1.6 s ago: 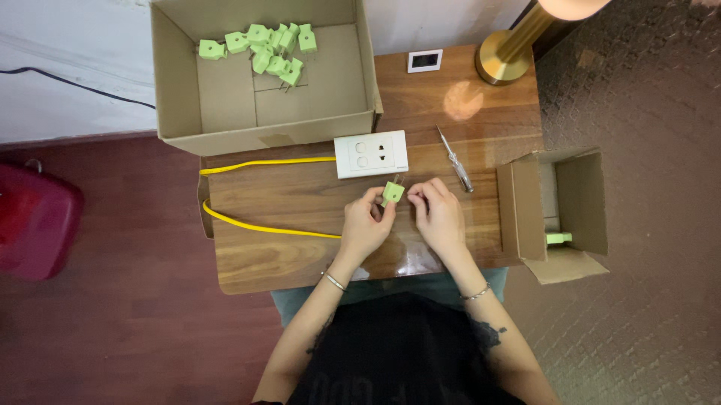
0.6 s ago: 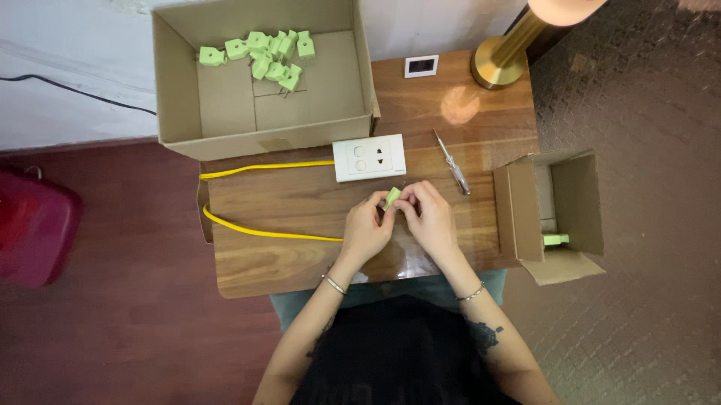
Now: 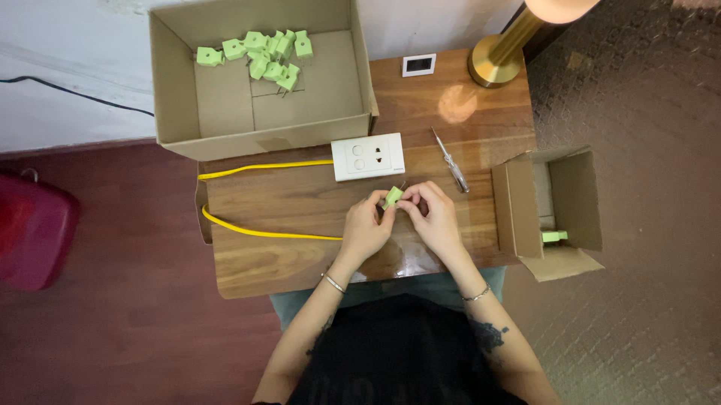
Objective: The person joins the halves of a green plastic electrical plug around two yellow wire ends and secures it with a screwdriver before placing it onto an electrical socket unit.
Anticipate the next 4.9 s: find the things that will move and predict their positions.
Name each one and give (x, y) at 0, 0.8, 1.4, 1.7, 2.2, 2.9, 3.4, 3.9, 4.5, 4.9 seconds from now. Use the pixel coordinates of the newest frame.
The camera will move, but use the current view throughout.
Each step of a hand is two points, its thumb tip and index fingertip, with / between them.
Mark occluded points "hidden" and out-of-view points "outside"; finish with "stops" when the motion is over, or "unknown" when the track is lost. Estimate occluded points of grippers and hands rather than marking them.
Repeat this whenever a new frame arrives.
clear-handled screwdriver: (452, 163) (451, 162) (452, 170) (452, 177) (448, 206) (430, 211) stops
right hand: (397, 203)/(405, 199) (447, 182)/(458, 168) (454, 184)/(462, 179) (456, 186)/(462, 181) (451, 211)/(454, 207) (438, 216)/(441, 214) (431, 220)/(435, 216) (430, 213)/(436, 198) (439, 215)/(437, 200) (428, 217)/(435, 200)

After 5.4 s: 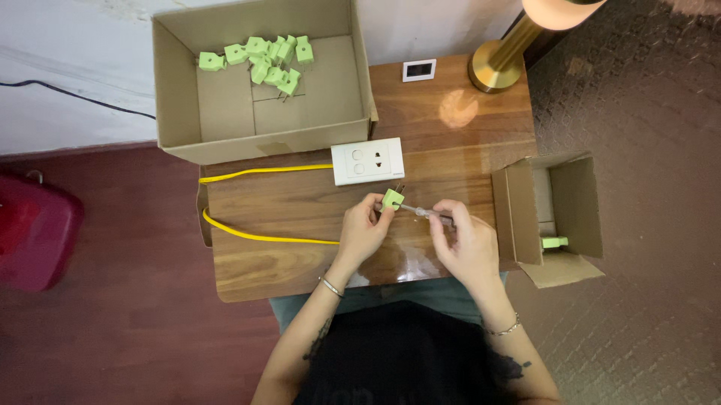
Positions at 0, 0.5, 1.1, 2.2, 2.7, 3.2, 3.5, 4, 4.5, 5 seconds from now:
right hand: (434, 221)/(435, 210) (434, 222)/(431, 210) (431, 224)/(438, 215) (425, 223)/(429, 215) (417, 224)/(422, 213) (422, 217)/(422, 214) (426, 222)/(429, 214) (427, 212)/(441, 219) (429, 227)/(430, 218) (420, 216)/(432, 217)

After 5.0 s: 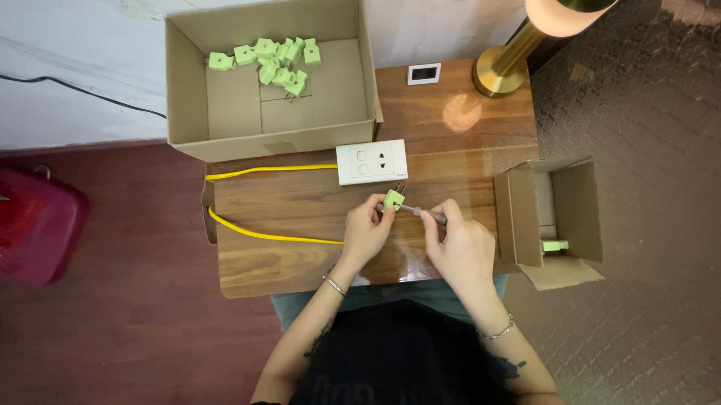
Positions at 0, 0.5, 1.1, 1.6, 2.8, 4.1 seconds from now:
clear-handled screwdriver: (426, 214) (425, 214) (424, 211) (427, 212) (456, 180) (450, 176)
right hand: (423, 217)/(435, 218) (427, 225)/(430, 216) (420, 212)/(437, 214) (425, 206)/(441, 220) (457, 189)/(467, 190) (411, 222)/(401, 207)

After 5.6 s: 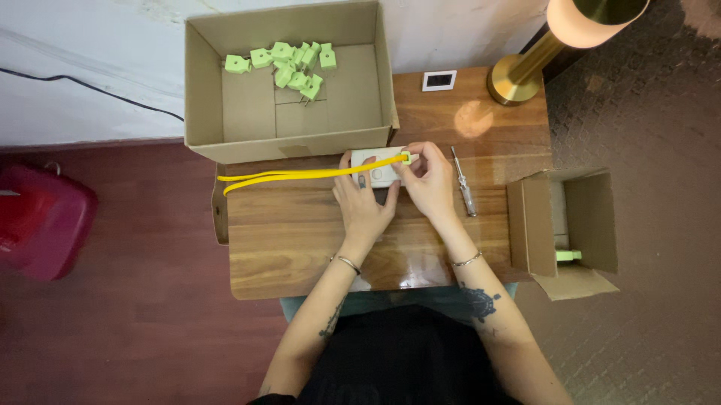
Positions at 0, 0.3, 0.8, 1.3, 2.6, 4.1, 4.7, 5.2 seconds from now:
left hand: (397, 182)/(373, 161) (398, 183)/(374, 161) (395, 186)/(374, 161) (394, 187)/(374, 163) (379, 171)/(372, 164) (374, 170)/(372, 165) (380, 171)/(373, 161) (396, 194)/(378, 159)

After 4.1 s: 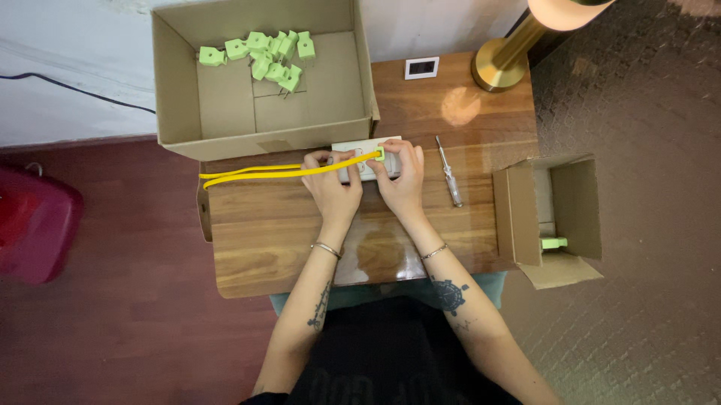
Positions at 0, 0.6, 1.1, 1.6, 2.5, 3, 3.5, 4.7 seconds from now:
left hand: (355, 163)/(352, 158) (360, 164)/(352, 154) (378, 187)/(358, 152) stops

